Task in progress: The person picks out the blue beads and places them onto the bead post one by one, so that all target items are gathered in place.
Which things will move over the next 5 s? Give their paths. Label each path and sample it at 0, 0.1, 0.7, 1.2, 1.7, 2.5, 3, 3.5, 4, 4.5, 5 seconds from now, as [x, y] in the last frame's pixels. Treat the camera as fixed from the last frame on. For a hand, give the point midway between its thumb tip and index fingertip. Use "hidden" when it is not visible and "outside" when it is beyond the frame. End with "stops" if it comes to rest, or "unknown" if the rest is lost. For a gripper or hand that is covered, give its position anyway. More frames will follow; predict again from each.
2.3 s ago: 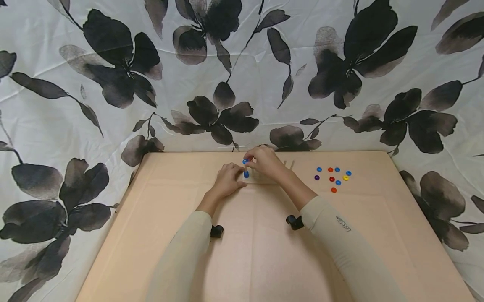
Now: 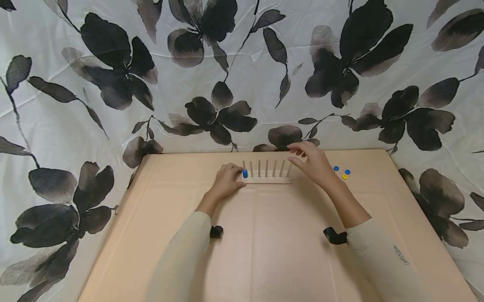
blue bead: [336, 183] [336, 183] [336, 183] [337, 182] [337, 181] [339, 180] [337, 171] [312, 149] [282, 146] [259, 153] [244, 159]
right hand: [288, 154] [297, 153] [331, 166] [335, 177] [336, 181] [338, 180] [336, 173] [311, 151] [281, 148] [258, 154] [243, 160]

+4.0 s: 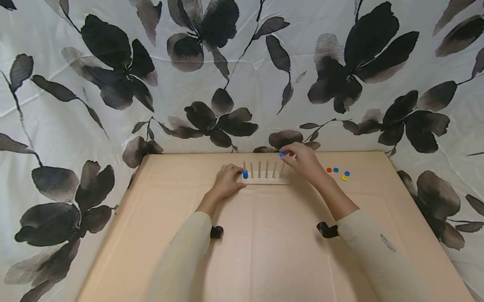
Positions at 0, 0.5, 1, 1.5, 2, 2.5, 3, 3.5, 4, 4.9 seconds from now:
blue bead: [282, 154] [259, 159] [243, 164] [242, 167] [242, 168] [243, 168] [243, 178] stops
right hand: [280, 155] [256, 160] [240, 165] [238, 169] [239, 170] [239, 170] [245, 163] [268, 152] [302, 155] [318, 178]

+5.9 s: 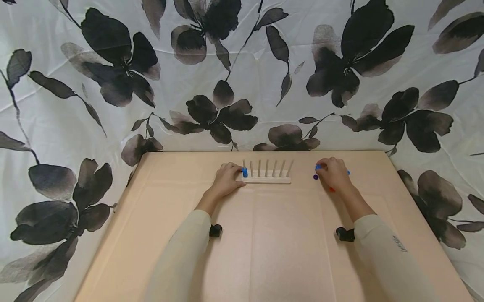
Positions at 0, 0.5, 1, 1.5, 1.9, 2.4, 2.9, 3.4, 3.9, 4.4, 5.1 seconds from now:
blue bead: [318, 167] [313, 157] [295, 142] [273, 146] [255, 154] [246, 158] [245, 158] [246, 159] [246, 165] stops
right hand: [318, 167] [313, 157] [294, 143] [271, 147] [252, 155] [244, 159] [244, 159] [245, 159] [244, 158] [249, 156] [283, 145]

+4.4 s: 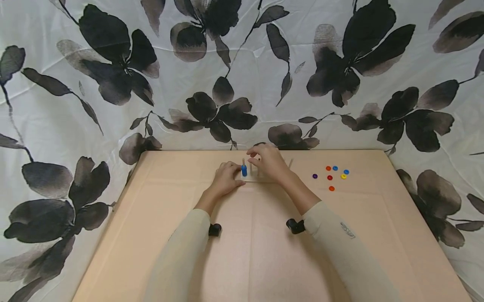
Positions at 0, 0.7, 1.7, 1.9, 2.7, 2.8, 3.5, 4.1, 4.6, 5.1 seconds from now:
blue bead: [335, 168] [335, 168] [335, 166] [335, 166] [336, 167] [336, 167] [335, 160] [315, 154] [289, 152] [263, 155]
right hand: [246, 157] [282, 147] [335, 162] [335, 164] [334, 167] [335, 167] [335, 161] [314, 156] [288, 153] [261, 155]

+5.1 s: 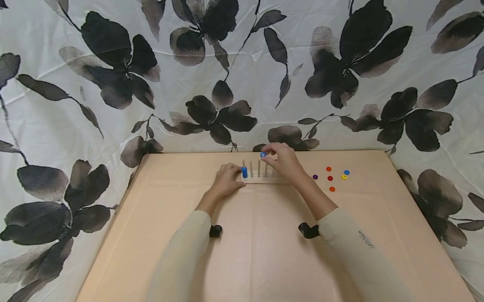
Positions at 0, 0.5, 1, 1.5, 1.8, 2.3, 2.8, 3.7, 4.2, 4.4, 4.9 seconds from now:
blue bead: [263, 155] [249, 156] [244, 157] [244, 161] stops
right hand: [261, 155] [247, 157] [242, 158] [241, 162] [241, 163] [241, 163] [245, 158] [288, 151] [322, 151] [334, 153] [345, 163]

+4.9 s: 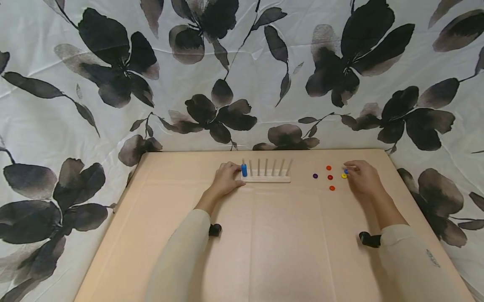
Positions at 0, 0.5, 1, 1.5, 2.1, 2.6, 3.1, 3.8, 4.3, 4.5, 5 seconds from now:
blue bead: [346, 171] [347, 172] [347, 171] [346, 160] [327, 145] [297, 147] [264, 154] [241, 153] [244, 152] stops
right hand: [347, 168] [346, 172] [348, 174] [348, 168] [330, 155] [301, 154] [266, 156] [241, 155] stops

